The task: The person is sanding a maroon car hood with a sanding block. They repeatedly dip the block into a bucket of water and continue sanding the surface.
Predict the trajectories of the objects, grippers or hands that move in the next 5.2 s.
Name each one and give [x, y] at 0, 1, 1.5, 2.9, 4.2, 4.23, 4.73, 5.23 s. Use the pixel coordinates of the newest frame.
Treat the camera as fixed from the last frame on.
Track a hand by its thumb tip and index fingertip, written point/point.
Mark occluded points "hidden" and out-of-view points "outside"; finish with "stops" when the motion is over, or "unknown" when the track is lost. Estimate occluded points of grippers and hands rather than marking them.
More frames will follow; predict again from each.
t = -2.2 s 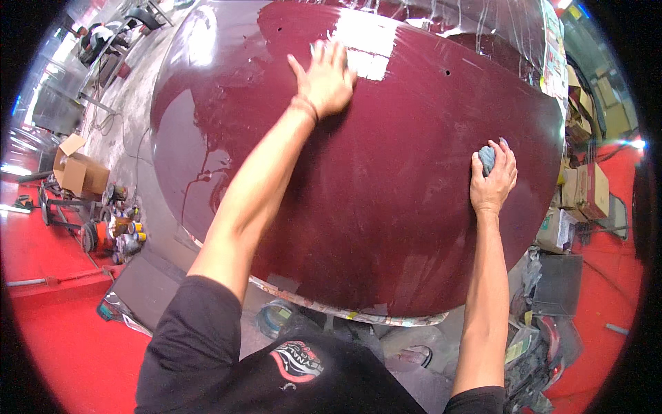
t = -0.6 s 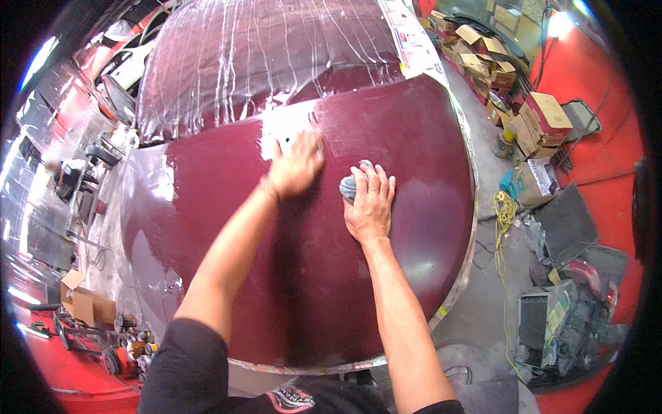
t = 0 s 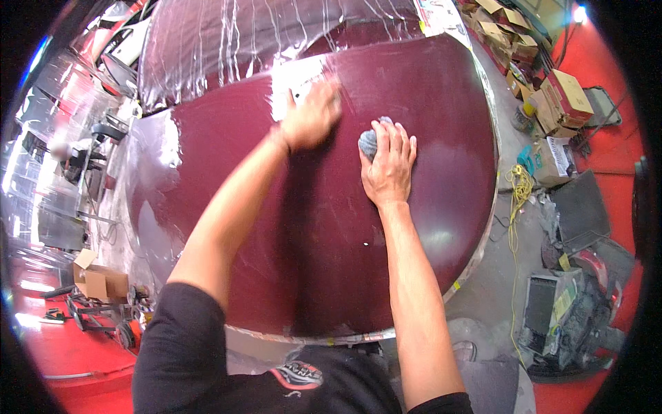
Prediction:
crumpled grey-blue rag: [369, 142] [370, 140] [403, 130] [267, 154] [290, 162] [291, 162] [286, 162] [285, 159]
yellow sanding block with grey sandpaper: hidden [255, 185] hidden [190, 187] hidden hidden hidden hidden
left hand: [329, 112]/[329, 89] [268, 204]/[254, 175] [206, 181]/[190, 166] [200, 201]/[188, 181] [182, 117]/[178, 105] [177, 118]/[173, 107] [179, 116]/[177, 104] [179, 125]/[173, 112]
right hand: [358, 150]/[373, 123] [366, 145]/[377, 121] [400, 113]/[401, 115] [257, 158]/[268, 140] [281, 164]/[288, 146] [282, 164]/[289, 146] [280, 164]/[285, 146] [278, 162]/[283, 144]

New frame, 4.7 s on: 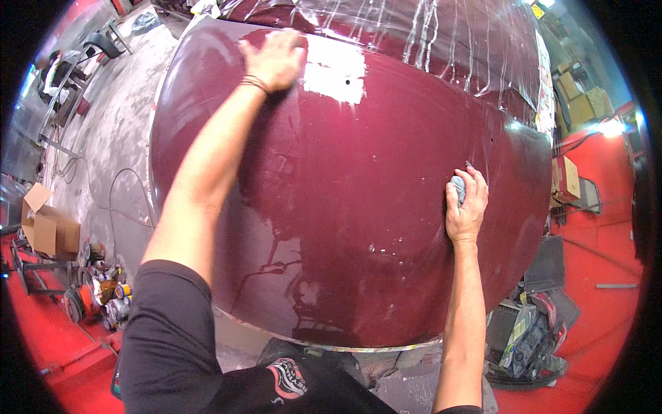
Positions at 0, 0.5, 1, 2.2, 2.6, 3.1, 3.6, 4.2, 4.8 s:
crumpled grey-blue rag: [458, 187] [458, 185] [464, 185] [443, 167] [439, 161] [438, 160] [435, 176] [407, 157] [440, 185]
yellow sanding block with grey sandpaper: hidden hidden hidden [198, 182] [327, 263] [315, 302] [325, 274] [369, 288] [316, 221]
left hand: [298, 50]/[294, 32] [298, 61]/[288, 39] [310, 140]/[310, 106] [224, 184]/[198, 169] [346, 276]/[323, 256] [339, 301]/[307, 294] [360, 283]/[332, 267] [387, 307]/[378, 284] [338, 245]/[320, 214]
right hand: [450, 186]/[459, 172] [448, 183]/[459, 169] [455, 182]/[464, 169] [433, 168]/[446, 152] [430, 163]/[442, 146] [428, 161]/[441, 139] [428, 177]/[423, 164] [396, 163]/[403, 145] [431, 187]/[442, 170]

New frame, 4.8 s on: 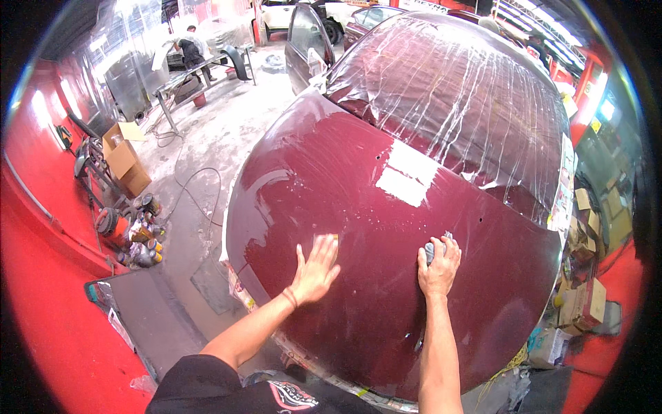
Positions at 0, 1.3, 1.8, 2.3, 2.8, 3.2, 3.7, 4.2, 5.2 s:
crumpled grey-blue rag: [430, 252] [439, 256] [439, 258] [434, 256] [439, 258] [443, 259] [443, 252] [461, 236] [168, 336]
yellow sanding block with grey sandpaper: [329, 244] [320, 233] [359, 207] [365, 178] [370, 153] [346, 216] [297, 284] [266, 321] [172, 314]
left hand: [337, 269]/[334, 241] [326, 256]/[327, 230] [361, 236]/[366, 210] [381, 188]/[378, 167] [385, 167]/[380, 148] [347, 245]/[354, 218] [314, 304]/[304, 280] [253, 317]/[266, 308] [158, 332]/[176, 323]

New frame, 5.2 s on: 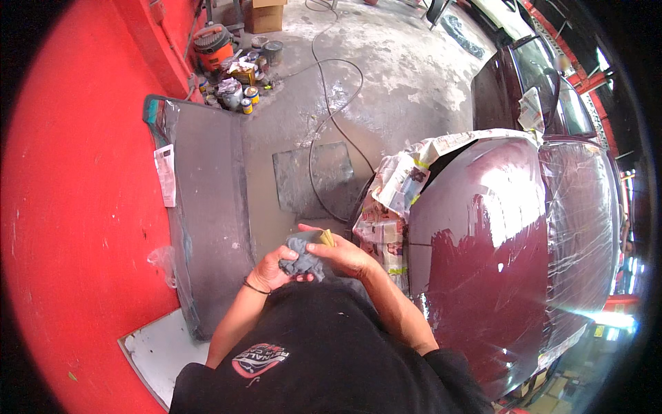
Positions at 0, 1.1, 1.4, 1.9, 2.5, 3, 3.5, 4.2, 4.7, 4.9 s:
crumpled grey-blue rag: [298, 260] hidden hidden [339, 37] [522, 130] [529, 198] [556, 167] [560, 155] [558, 159] [559, 162]
yellow sanding block with grey sandpaper: [325, 240] [360, 124] [445, 134] hidden hidden hidden hidden hidden [530, 181] hidden
left hand: [291, 252]/[314, 247] [215, 193]/[218, 197] [230, 124]/[230, 128] [347, 31]/[344, 34] [520, 132]/[522, 136] [529, 194]/[524, 196] [554, 167]/[560, 171] [561, 158]/[565, 157] [557, 161]/[565, 161] [558, 164]/[567, 163]
right hand: [309, 246]/[302, 228] [370, 120]/[362, 119] [455, 136]/[453, 135] [508, 199]/[516, 209] [510, 202]/[516, 218] [503, 185]/[506, 197] [523, 209]/[523, 227] [520, 167]/[527, 180] [522, 169]/[530, 182] [529, 189]/[534, 205]

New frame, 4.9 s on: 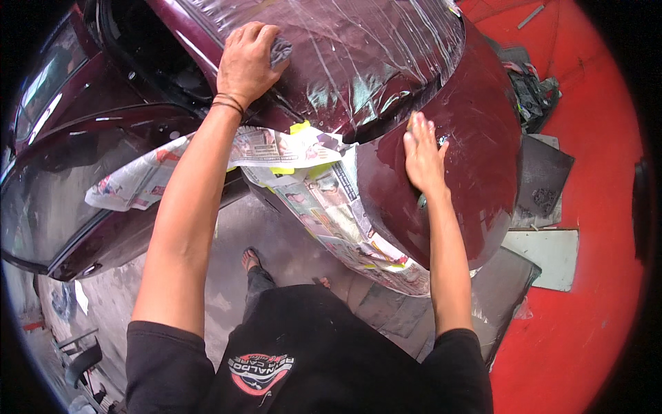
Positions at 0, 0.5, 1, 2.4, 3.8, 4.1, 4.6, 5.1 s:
crumpled grey-blue rag: [279, 52] [282, 50] [285, 51] [288, 49] [261, 55] [264, 56] [256, 45] hidden
left hand: [280, 55]/[278, 28] [281, 57]/[277, 32] [284, 54]/[277, 29] [287, 54]/[280, 30] [270, 54]/[266, 34] [272, 58]/[272, 36] [267, 45]/[266, 28] outside
right hand: [406, 136]/[416, 116] [371, 164]/[377, 135] [369, 188]/[367, 159] [359, 179]/[369, 148] [378, 151]/[395, 131] [450, 154]/[461, 147] [443, 147]/[455, 138] [440, 216]/[451, 204]

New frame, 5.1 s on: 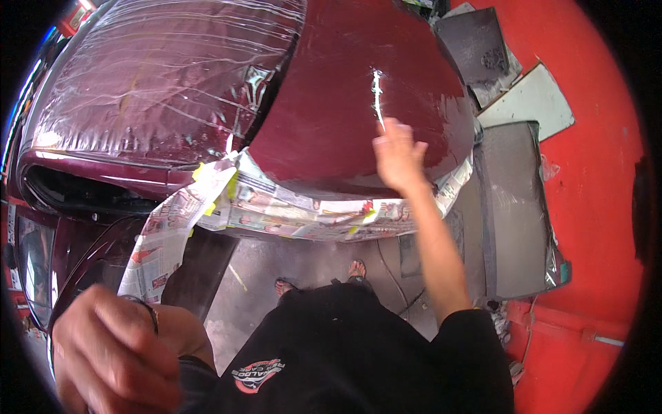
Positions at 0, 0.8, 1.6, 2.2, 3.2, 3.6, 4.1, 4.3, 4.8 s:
crumpled grey-blue rag: hidden hidden [407, 116] [391, 101] [388, 96] [386, 101] [391, 89] [431, 95] [378, 104]
yellow sanding block with grey sandpaper: hidden hidden hidden [432, 149] [449, 154] [454, 150] [455, 132] [458, 107] [446, 83]
left hand: outside [513, 410]/outside [415, 122]/[404, 116] [396, 106]/[403, 91] [393, 101]/[398, 89] [388, 106]/[399, 81] [390, 93]/[397, 70] [430, 98]/[432, 71] [383, 102]/[372, 88]
right hand: [384, 143]/[389, 124] [428, 138]/[433, 125] [358, 161]/[374, 142] [422, 156]/[433, 144] [440, 157]/[449, 148] [449, 157]/[455, 145] [451, 142]/[453, 126] [451, 117]/[454, 103] [443, 96]/[441, 81]

